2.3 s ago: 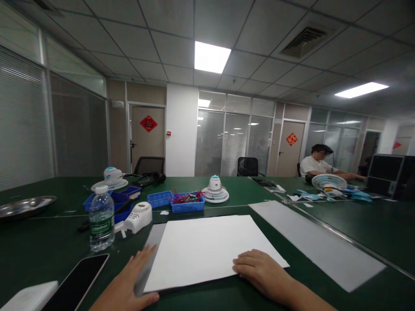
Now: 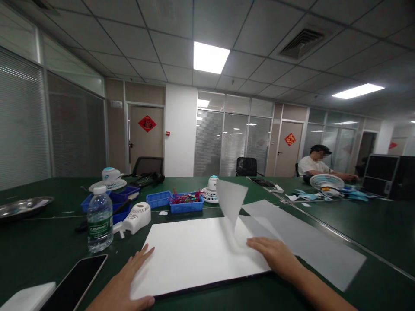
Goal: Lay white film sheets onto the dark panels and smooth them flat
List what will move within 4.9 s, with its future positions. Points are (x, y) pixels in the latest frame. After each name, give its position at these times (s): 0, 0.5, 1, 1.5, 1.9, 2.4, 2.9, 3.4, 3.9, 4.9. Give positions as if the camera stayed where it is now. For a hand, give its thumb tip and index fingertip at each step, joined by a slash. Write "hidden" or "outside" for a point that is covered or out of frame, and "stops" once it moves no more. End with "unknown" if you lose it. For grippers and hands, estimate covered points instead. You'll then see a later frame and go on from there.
dark rectangular panel: (198, 254) (198, 254) (198, 254) (198, 254) (198, 254) (198, 254) (198, 254) (198, 254) (201, 241) (213, 248)
opaque white sheet: (198, 252) (198, 252) (198, 252) (198, 252) (198, 252) (198, 252) (198, 252) (198, 252) (200, 238) (212, 246)
translucent film sheet: (250, 226) (205, 251) (201, 253) (201, 253) (201, 253) hidden hidden hidden hidden hidden
translucent film sheet: (308, 240) (308, 240) (308, 240) (285, 234) (251, 228) (208, 250) (203, 249) (199, 247) (201, 239) (212, 246)
left hand: (150, 297)/(152, 250) (150, 298)/(156, 258) (150, 298)/(157, 264) (149, 282)/(154, 261) (150, 281)/(153, 256) (147, 274)/(152, 249) (150, 280)/(158, 257) (151, 296)/(156, 266) (146, 291)/(154, 262) (142, 291)/(173, 270)
right hand: (262, 250)/(247, 245) (244, 281)/(229, 267) (282, 238)/(286, 236) (274, 236)/(271, 232) (264, 240)/(254, 229) (243, 282)/(228, 268) (254, 246)/(253, 244) (263, 240)/(253, 234) (262, 240)/(257, 229) (250, 267)/(241, 261)

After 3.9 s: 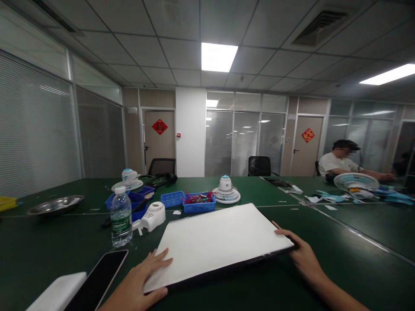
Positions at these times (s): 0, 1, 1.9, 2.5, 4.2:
dark rectangular panel: (215, 242) (228, 251) (291, 255) (327, 243) (200, 269)
opaque white sheet: (215, 239) (227, 248) hidden hidden (305, 230)
translucent film sheet: (215, 239) (227, 248) hidden hidden (285, 235)
left hand: (164, 287)/(170, 259) (160, 288)/(189, 269) (162, 256)/(166, 241) (159, 262)/(164, 257) (168, 274)/(166, 255)
right hand: (281, 245)/(274, 233) (269, 273)/(259, 266) (322, 243)/(313, 235) (326, 225)/(322, 223) (285, 236)/(289, 226)

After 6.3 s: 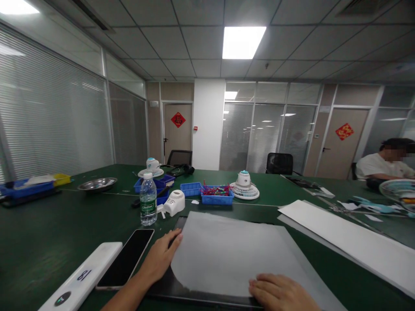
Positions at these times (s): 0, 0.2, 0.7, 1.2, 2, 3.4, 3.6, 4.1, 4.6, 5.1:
opaque white sheet: (347, 235) (347, 235) (347, 235) (347, 235) (347, 235) (288, 263) (271, 263) (245, 256) (230, 260) (230, 260)
translucent film sheet: hidden hidden (317, 235) (324, 244) (238, 257) (222, 267) (222, 267) hidden hidden hidden
translucent film sheet: (324, 240) (324, 240) (324, 240) (324, 240) (324, 240) (324, 240) (324, 240) (324, 240) (382, 262) (301, 268)
left hand: (182, 234)/(183, 230) (176, 229)/(182, 228) (181, 257)/(187, 234) (185, 246)/(187, 235) (183, 236)/(181, 223) (186, 244)/(186, 232) (190, 249)/(189, 234) (187, 255)/(191, 246) (177, 258)/(189, 244) (184, 244)/(186, 235)

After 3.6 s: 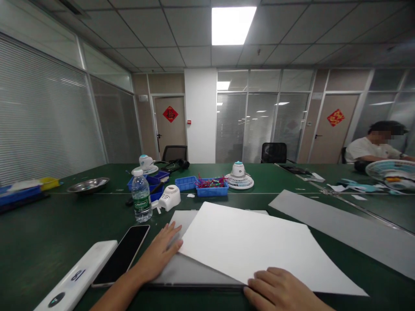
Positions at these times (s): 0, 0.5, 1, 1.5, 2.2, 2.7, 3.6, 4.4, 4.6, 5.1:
dark rectangular panel: (226, 248) (226, 248) (226, 248) (226, 248) (226, 248) (226, 248) (226, 248) (229, 240) (232, 239) (236, 239)
opaque white sheet: (256, 248) (234, 243) (221, 248) (221, 248) (221, 248) (221, 248) (221, 248) (228, 238) (232, 233) (235, 236)
translucent film sheet: (344, 227) (344, 227) (363, 237) (286, 250) (230, 250) (225, 251) (220, 247) (228, 238) (232, 232) (235, 236)
left hand: (181, 242)/(181, 227) (179, 248)/(184, 238) (170, 251)/(182, 236) (176, 237)/(179, 228) (165, 252)/(178, 227) (177, 244)/(180, 230) (178, 243)/(182, 229) (165, 246)/(179, 225) (180, 251)/(185, 229) (184, 249)/(191, 237)
right hand: (254, 299)/(245, 293) (281, 250)/(268, 234) (322, 225)/(325, 230) (268, 259)/(257, 253) (286, 236)/(286, 227) (283, 239)/(278, 227) (258, 295)/(243, 254) (284, 279)/(268, 275) (296, 267)/(278, 265) (280, 258)/(271, 255)

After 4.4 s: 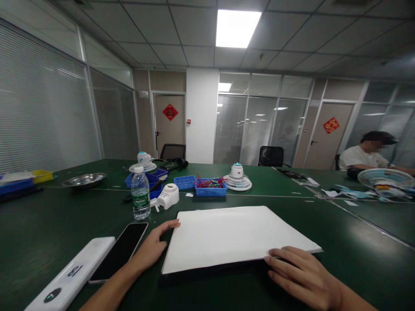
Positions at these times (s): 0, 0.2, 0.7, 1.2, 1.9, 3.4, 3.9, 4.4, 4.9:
dark rectangular panel: (230, 238) (233, 237) (236, 237) (306, 238) (358, 232) (232, 252) stops
opaque white sheet: (230, 236) (233, 231) (237, 235) hidden hidden (343, 218) stops
translucent film sheet: hidden hidden hidden hidden hidden (316, 212) (328, 222) (318, 225) (234, 246)
translucent film sheet: (230, 236) (233, 231) (237, 235) hidden hidden hidden hidden hidden (350, 235)
left hand: (166, 242)/(180, 222) (182, 248)/(186, 226) (186, 246)/(193, 234) (183, 238)/(184, 217) (180, 240)/(182, 222) (187, 245)/(193, 237) (191, 241)/(195, 236) (191, 241)/(194, 237) (183, 227)/(182, 216)
right hand: (283, 276)/(268, 273) (295, 265)/(278, 263) (280, 257)/(271, 253) (345, 241)/(331, 233) (379, 232)/(357, 223) (312, 228)/(313, 222) (317, 230)/(323, 219) (303, 233)/(302, 235) (273, 293)/(258, 277)

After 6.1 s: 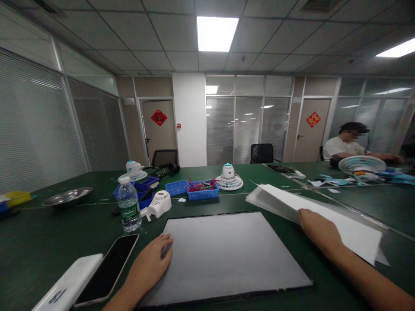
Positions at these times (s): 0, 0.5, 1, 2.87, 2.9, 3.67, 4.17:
opaque white sheet: (318, 218) (288, 227) (225, 254) (210, 251) stops
translucent film sheet: hidden (313, 219) (313, 219) (310, 220) (309, 220) (217, 250) (215, 253)
left hand: (172, 249)/(174, 240) (169, 248)/(171, 238) (170, 247)/(170, 233) (164, 247)/(167, 239) (163, 247)/(167, 239) (162, 240)/(164, 231) (156, 255)/(166, 229)
right hand: (304, 220)/(303, 223) (277, 235)/(278, 240) (247, 291)/(252, 295) (301, 222)/(301, 226) (301, 222)/(301, 226) (251, 279)/(244, 275) (287, 226)/(284, 210)

